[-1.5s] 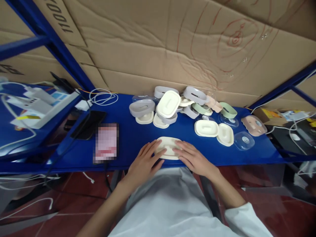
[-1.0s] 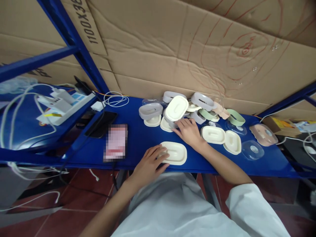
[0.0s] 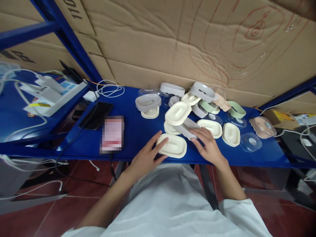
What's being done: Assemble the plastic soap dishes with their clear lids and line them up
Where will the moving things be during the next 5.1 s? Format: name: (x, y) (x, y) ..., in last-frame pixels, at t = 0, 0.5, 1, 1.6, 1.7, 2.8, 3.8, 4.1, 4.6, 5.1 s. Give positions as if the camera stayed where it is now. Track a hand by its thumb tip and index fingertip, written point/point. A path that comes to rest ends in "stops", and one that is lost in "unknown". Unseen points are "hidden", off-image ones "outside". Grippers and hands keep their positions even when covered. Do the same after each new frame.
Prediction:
grey slotted soap dish: (189, 129) (171, 144) (172, 145) (173, 146) (174, 146) (167, 145) (272, 149) (274, 144) (265, 132) (265, 132)
clear plastic lid: (251, 142) (251, 142) (251, 142) (250, 140) (247, 144) (167, 142) (272, 146) (274, 142) (266, 130) (266, 130)
cream soap dish tray: (210, 128) (210, 128) (210, 128) (210, 128) (210, 128) (210, 128) (210, 128) (210, 128) (210, 128) (180, 144)
cream soap dish tray: (231, 134) (231, 134) (231, 134) (231, 134) (227, 139) stops
left hand: (165, 155)/(167, 140) (166, 156)/(169, 146) (166, 157)/(169, 149) (165, 157)/(169, 149) (165, 156)/(169, 150) (165, 155)/(162, 135) (164, 154)/(167, 146) (164, 154)/(167, 148) (163, 151)/(167, 142) (166, 158)/(172, 149)
right hand: (192, 140)/(187, 132) (180, 160)/(172, 153) (181, 160)/(175, 153) (239, 142)/(248, 136) (234, 145)/(243, 141) (173, 159)/(167, 149) (265, 149)/(275, 148) (269, 142)/(280, 145) (233, 128)/(233, 124) (187, 151)/(179, 147)

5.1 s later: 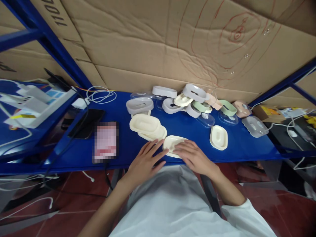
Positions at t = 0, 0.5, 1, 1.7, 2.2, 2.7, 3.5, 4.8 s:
cream soap dish tray: (175, 145) (174, 153) (174, 154) (175, 157) (175, 157) hidden hidden hidden
grey slotted soap dish: (193, 111) (193, 111) (184, 128) (174, 151) (175, 152) (175, 152) (174, 151) (240, 140)
clear plastic lid: (206, 120) (204, 120) (205, 123) (205, 123) (205, 123) (205, 123) (174, 148) (240, 137)
left hand: (163, 161)/(169, 151) (164, 161)/(163, 158) (164, 163)/(166, 151) (164, 161)/(169, 154) (164, 162)/(170, 154) (165, 161)/(170, 155) (166, 162)/(167, 143) (160, 154)/(161, 143)
right hand: (183, 152)/(175, 148) (198, 125)/(200, 115) (191, 139)/(186, 132) (181, 169)/(179, 159) (182, 168)/(177, 160) (199, 126)/(208, 115) (181, 164)/(175, 150) (235, 148)/(249, 139)

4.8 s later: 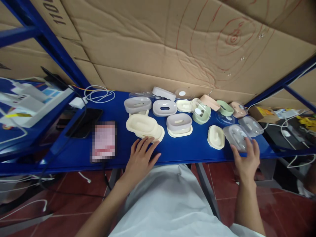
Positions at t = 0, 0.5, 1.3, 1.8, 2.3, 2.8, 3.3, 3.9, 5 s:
grey slotted soap dish: (237, 139) (246, 137) stops
clear plastic lid: (237, 136) (246, 135) stops
cream soap dish tray: (152, 133) (162, 140) (155, 139) (137, 135) stops
grey slotted soap dish: (179, 122) (179, 122) (182, 129) (178, 149) (175, 147) (170, 145) (172, 146) (171, 145) (229, 131)
clear plastic lid: (198, 109) (198, 109) (198, 109) (198, 109) (200, 111) (191, 131) (171, 142) (171, 141) (229, 129)
left hand: (158, 153)/(160, 142) (155, 152)/(161, 147) (156, 150)/(158, 142) (171, 161)/(175, 157) (165, 158)/(170, 155) (161, 156)/(166, 153) (160, 155)/(163, 145) (162, 156)/(165, 144) (161, 155)/(165, 149)
right hand: (231, 147)/(245, 139) (218, 141)/(223, 132) (188, 140)/(184, 134) (185, 162)/(178, 155) (199, 117)/(198, 116) (191, 135)/(193, 126) (184, 155)/(176, 144) (179, 154)/(173, 143) (224, 135)/(231, 130)

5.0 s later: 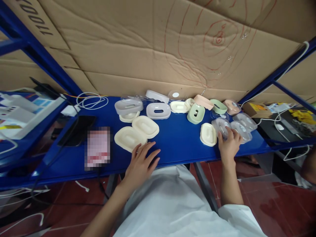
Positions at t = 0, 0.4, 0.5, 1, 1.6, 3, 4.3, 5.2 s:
cream soap dish tray: (130, 139) (130, 139) (129, 138) (144, 142) (142, 141) (129, 144) stops
grey slotted soap dish: (222, 128) (215, 124) stops
clear plastic lid: (222, 126) (215, 122) stops
cream soap dish tray: (208, 134) (208, 134) (198, 131) (170, 137) (172, 137) (163, 147) hidden hidden
green slotted soap dish: (196, 113) (196, 113) (196, 113) (196, 113) (174, 132) (169, 140) (167, 144) (160, 148)
clear plastic lid: (175, 95) (175, 95) (175, 95) (175, 95) (175, 95) (175, 95) (179, 108) (160, 145)
left hand: (157, 157)/(160, 151) (153, 153)/(154, 147) (153, 153)/(154, 146) (147, 153)/(150, 146) (152, 155)/(158, 147) (157, 157)/(160, 147) (158, 157)/(161, 151) (158, 158)/(157, 146)
right hand: (218, 132)/(225, 127) (208, 133)/(211, 127) (199, 139)/(200, 132) (188, 143)/(181, 137) (167, 144)/(164, 133) (172, 152)/(165, 146) (181, 118)/(181, 108) (174, 156)/(165, 145)

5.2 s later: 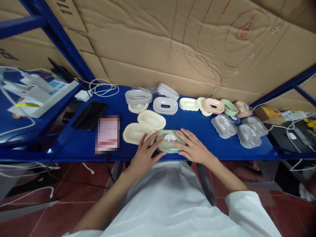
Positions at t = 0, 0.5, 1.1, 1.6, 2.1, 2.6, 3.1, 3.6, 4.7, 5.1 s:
grey slotted soap dish: (224, 126) (224, 126) (224, 126) (224, 126) (224, 126) (213, 131) (178, 142) (176, 144) (199, 138) (231, 130)
clear plastic lid: (224, 124) (224, 124) (224, 124) (224, 124) (224, 124) (214, 129) (179, 139) (176, 141) (200, 135) (233, 128)
green slotted soap dish: (170, 142) (172, 142) (173, 141) (174, 142) (227, 107) (229, 109) stops
clear plastic lid: (170, 139) (172, 139) (172, 139) (174, 140) (228, 105) (230, 107) stops
pink slotted soap dish: (214, 106) (205, 104) (195, 116) stops
green slotted soap dish: (229, 107) (229, 107) (211, 103) stops
left hand: (164, 151)/(165, 140) (165, 151)/(165, 139) (165, 152)/(165, 141) (163, 152)/(163, 139) (162, 150)/(167, 144) (163, 150)/(167, 145) (168, 157)/(172, 149) (165, 152)/(166, 143) (162, 152)/(167, 142) (163, 152)/(168, 147)
right hand: (180, 152)/(173, 140) (205, 105)/(206, 103) (213, 106)/(215, 103) (182, 153)/(177, 132) (222, 112)/(236, 106) (208, 139)/(214, 123) (179, 152)/(179, 132) (173, 158)/(173, 137) (200, 150)/(203, 136) (225, 132)/(236, 125)

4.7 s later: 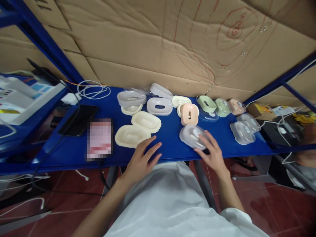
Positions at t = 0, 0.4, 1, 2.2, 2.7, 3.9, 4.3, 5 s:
grey slotted soap dish: (194, 138) (226, 128) stops
clear plastic lid: (195, 135) (227, 125) stops
pink slotted soap dish: (189, 115) (189, 115) (189, 121) (169, 133) (170, 137) (169, 138) (169, 139) (172, 142)
green slotted soap dish: (207, 103) (207, 103) (207, 103) (207, 103) (207, 103) (207, 103) (207, 103) (197, 113)
clear plastic lid: (209, 115) (209, 115) (209, 115) (209, 115) (209, 115) (170, 136) (170, 137) (173, 140)
cream soap dish tray: (180, 110) (180, 110) (180, 110) (170, 144) (172, 145) hidden hidden hidden
left hand: (158, 154)/(162, 143) (158, 154)/(164, 148) (159, 153)/(164, 145) (161, 146)/(165, 140) (162, 148)/(164, 144) (162, 150)/(163, 135) (161, 149)/(164, 137) (164, 152)/(165, 140)
right hand: (197, 149)/(199, 135) (220, 130)/(230, 122) (195, 134)/(191, 129) (180, 144)/(177, 133) (182, 143)/(177, 136) (179, 145)/(171, 137) (181, 145)/(175, 134) (194, 118)/(194, 112)

